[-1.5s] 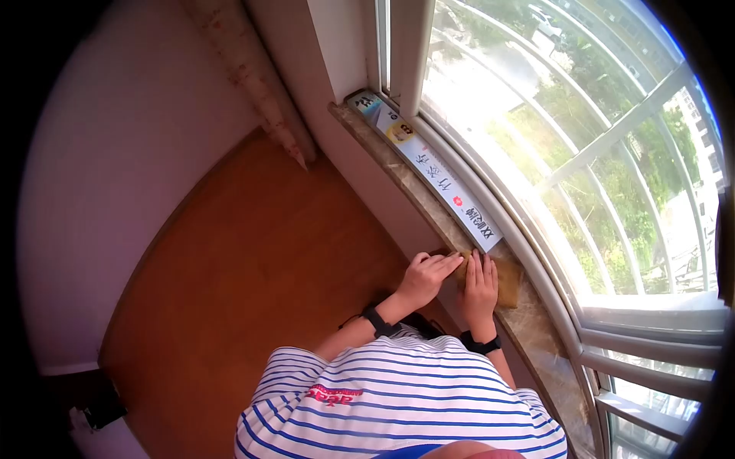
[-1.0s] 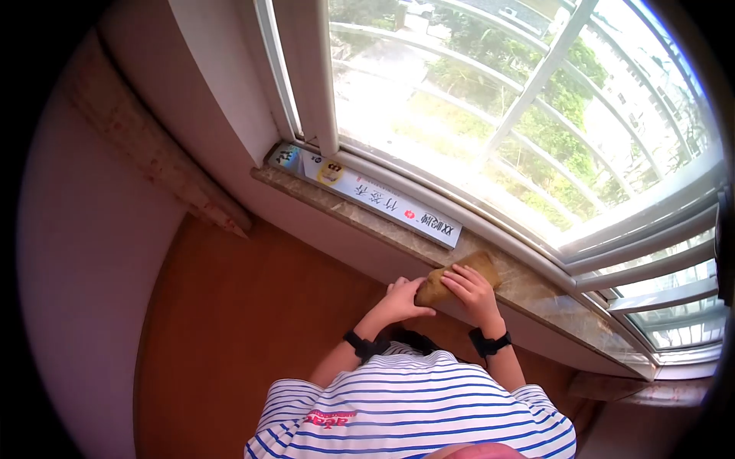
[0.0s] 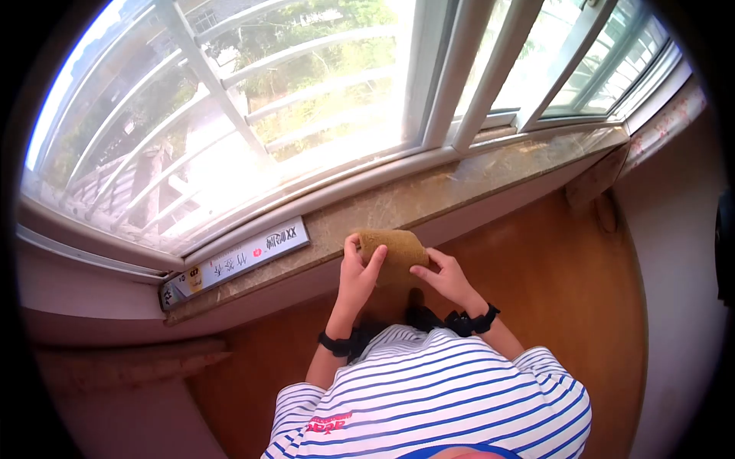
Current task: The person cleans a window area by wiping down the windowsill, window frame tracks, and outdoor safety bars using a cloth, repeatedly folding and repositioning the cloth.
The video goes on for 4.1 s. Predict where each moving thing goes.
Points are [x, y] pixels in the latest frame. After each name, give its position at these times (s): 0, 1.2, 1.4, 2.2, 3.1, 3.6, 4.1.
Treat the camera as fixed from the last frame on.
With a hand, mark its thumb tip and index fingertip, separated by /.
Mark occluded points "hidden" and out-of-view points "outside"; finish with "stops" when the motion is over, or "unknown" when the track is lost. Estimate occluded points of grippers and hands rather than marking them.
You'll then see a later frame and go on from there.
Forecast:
mustard-yellow cleaning cloth: [392, 252] [453, 172] [447, 173] [432, 187] [515, 164] [552, 149] [592, 128]
left hand: [384, 248]/[368, 230] [412, 194]/[410, 181] [406, 189]/[401, 181] [393, 212]/[387, 192] [503, 184]/[489, 164] [551, 169]/[536, 149] [590, 141]/[588, 121]
right hand: [413, 266]/[411, 251] [486, 157]/[483, 145] [487, 147]/[485, 141] [408, 201]/[411, 174] [516, 174]/[511, 154] [561, 161]/[554, 143] [604, 137]/[598, 122]

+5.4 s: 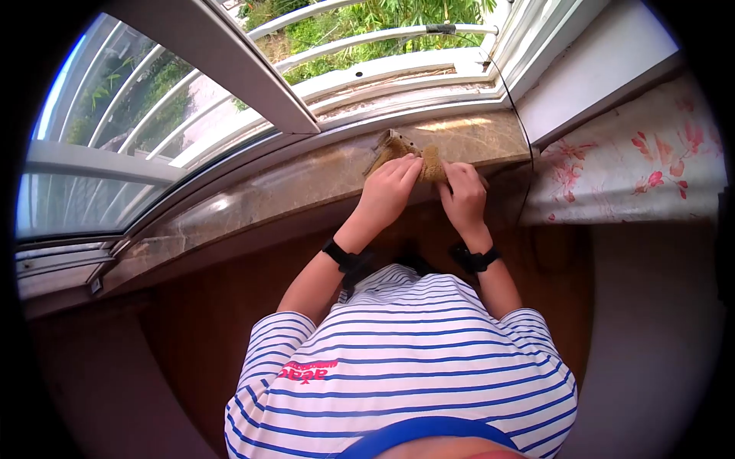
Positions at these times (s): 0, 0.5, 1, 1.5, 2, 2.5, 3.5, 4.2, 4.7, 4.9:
mustard-yellow cleaning cloth: [413, 161] [370, 144] [415, 108] [338, 117] [350, 110] [442, 91] [403, 156] [388, 148] [391, 160] [391, 159]
left hand: [408, 177]/[418, 155] [333, 143]/[333, 128] [429, 116]/[427, 101] [347, 128]/[343, 116] [365, 122]/[356, 110] [439, 106]/[440, 88] [352, 169]/[337, 150] [319, 193]/[326, 182] [324, 185]/[313, 172] [323, 183]/[321, 175]
right hand: [443, 178]/[444, 155] [331, 127]/[322, 119] [444, 100]/[437, 87] [340, 105]/[331, 103] [366, 98]/[352, 94] [463, 87]/[450, 72] [462, 145]/[463, 133] [488, 136]/[476, 130] [471, 135]/[468, 121] [461, 133]/[457, 118]

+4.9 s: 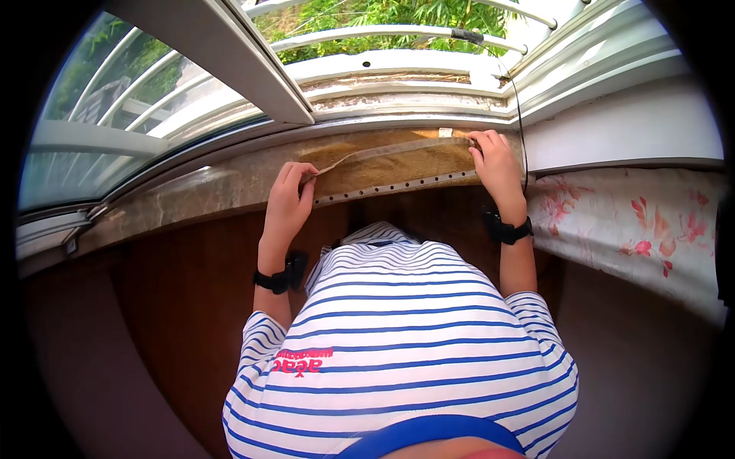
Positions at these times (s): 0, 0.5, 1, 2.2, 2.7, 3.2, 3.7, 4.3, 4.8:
mustard-yellow cleaning cloth: [393, 163] [395, 154] [395, 154] [412, 186] [223, 45] [281, 97] [342, 131] [401, 160] [400, 166]
left hand: [313, 178]/[313, 169] [302, 155]/[300, 139] [379, 180]/[377, 147] [377, 212]/[388, 196] [176, 91]/[174, 63] [248, 107]/[233, 89] [282, 172]/[290, 155] [312, 198]/[324, 186] [399, 174]/[389, 149]
right hand: [472, 147]/[470, 132] [487, 130]/[484, 121] [391, 165]/[384, 140] [443, 182]/[425, 161] outside [293, 74]/[294, 73] [442, 113]/[409, 98] [491, 173]/[470, 150] [420, 178]/[422, 147]

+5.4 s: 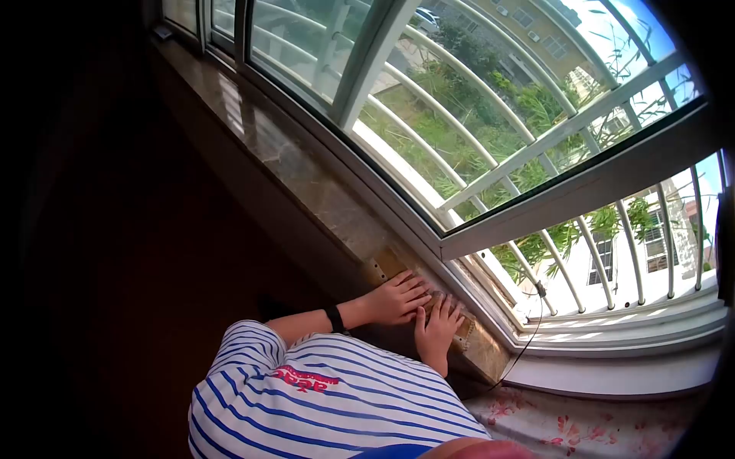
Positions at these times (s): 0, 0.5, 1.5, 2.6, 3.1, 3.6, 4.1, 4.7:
mustard-yellow cleaning cloth: [423, 301] [304, 201] [210, 101] [207, 55] [217, 58] stops
left hand: [414, 314]/[429, 296] [288, 202]/[299, 193] [201, 110]/[207, 100] [194, 66]/[201, 57] [198, 70]/[206, 59] [199, 76]/[209, 66] [196, 73]/[204, 63] [195, 78]/[204, 64]
right hand: [418, 308]/[440, 295] [307, 223]/[321, 192] [198, 111]/[212, 90] [215, 50]/[215, 49] [226, 59]/[227, 57] [224, 60]/[225, 58] [218, 59]/[219, 56] [215, 52]/[215, 51]

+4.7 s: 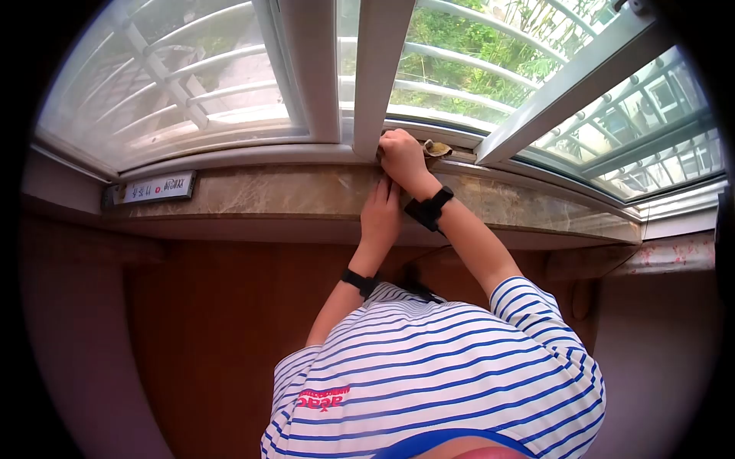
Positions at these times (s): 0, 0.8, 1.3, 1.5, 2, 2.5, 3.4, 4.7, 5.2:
mustard-yellow cleaning cloth: [413, 151] [424, 209] [480, 195] [499, 200] [484, 199] [531, 178] [443, 195] [292, 244] [258, 226]
left hand: [393, 203]/[397, 176] outside [448, 217]/[447, 193] [440, 220]/[443, 198] [395, 191]/[399, 181] [428, 172]/[443, 165] [434, 220]/[454, 199] [257, 268]/[251, 253] [237, 233]/[222, 229]
right hand: [385, 148]/[376, 146] [452, 192]/[446, 183] [516, 180]/[517, 176] [544, 189]/[549, 187] [547, 186]/[549, 180] [594, 196]/[603, 199] [484, 231]/[473, 210] [338, 219]/[321, 205] [264, 223]/[249, 211]

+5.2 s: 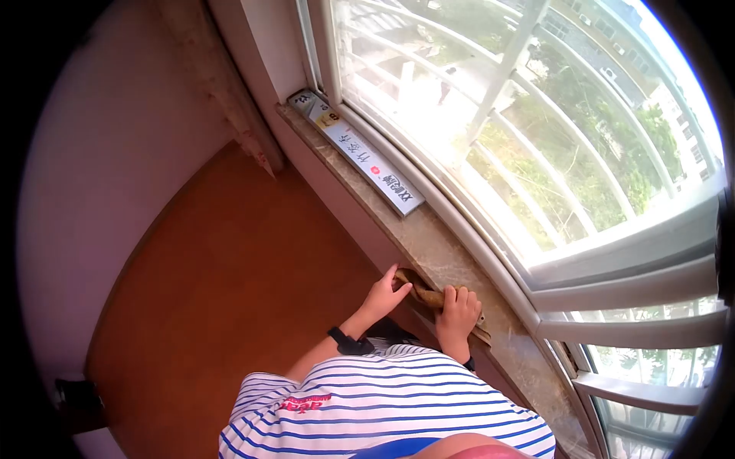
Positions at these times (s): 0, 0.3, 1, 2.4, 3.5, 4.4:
mustard-yellow cleaning cloth: [434, 299] [401, 269] [318, 175] [427, 268] [493, 328] [523, 363]
left hand: [410, 282]/[395, 260] [368, 249]/[363, 234] [293, 166]/[293, 155] [392, 238]/[409, 233] [450, 274]/[461, 272] [494, 355]/[513, 340]
right hand: [443, 306]/[445, 290] [414, 271]/[412, 263] [323, 167]/[322, 162] [467, 346]/[482, 338] [532, 378]/[534, 368] [519, 359]/[530, 347]

